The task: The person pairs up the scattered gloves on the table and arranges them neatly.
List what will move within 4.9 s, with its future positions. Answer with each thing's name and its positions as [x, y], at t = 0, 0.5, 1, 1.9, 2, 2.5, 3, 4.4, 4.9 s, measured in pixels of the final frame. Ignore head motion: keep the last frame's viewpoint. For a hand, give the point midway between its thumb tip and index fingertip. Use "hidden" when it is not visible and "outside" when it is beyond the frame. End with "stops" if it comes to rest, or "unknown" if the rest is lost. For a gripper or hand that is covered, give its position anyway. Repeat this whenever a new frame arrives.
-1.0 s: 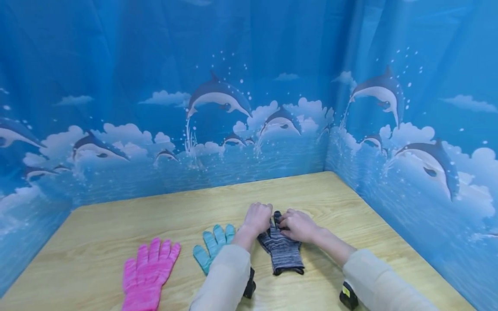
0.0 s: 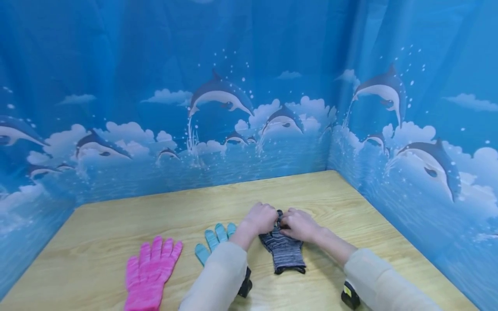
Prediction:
left hand: [271, 223] [270, 230] [267, 231] [256, 230] [255, 231] [257, 238] [259, 239] [284, 251] [284, 251]
right hand: [280, 231] [281, 231] [282, 228] [279, 231] [276, 235] [268, 247] [269, 248] [291, 217] [291, 215]

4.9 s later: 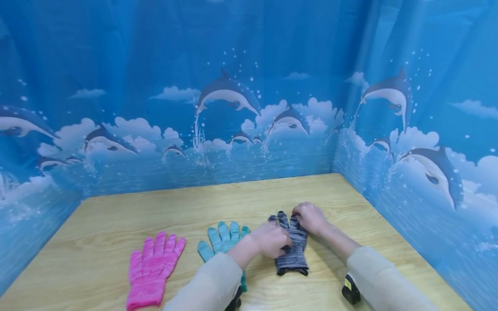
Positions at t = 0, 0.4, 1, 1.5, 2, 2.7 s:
right hand: [295, 216] [295, 218] [292, 224] [302, 218] [306, 222] [306, 228]

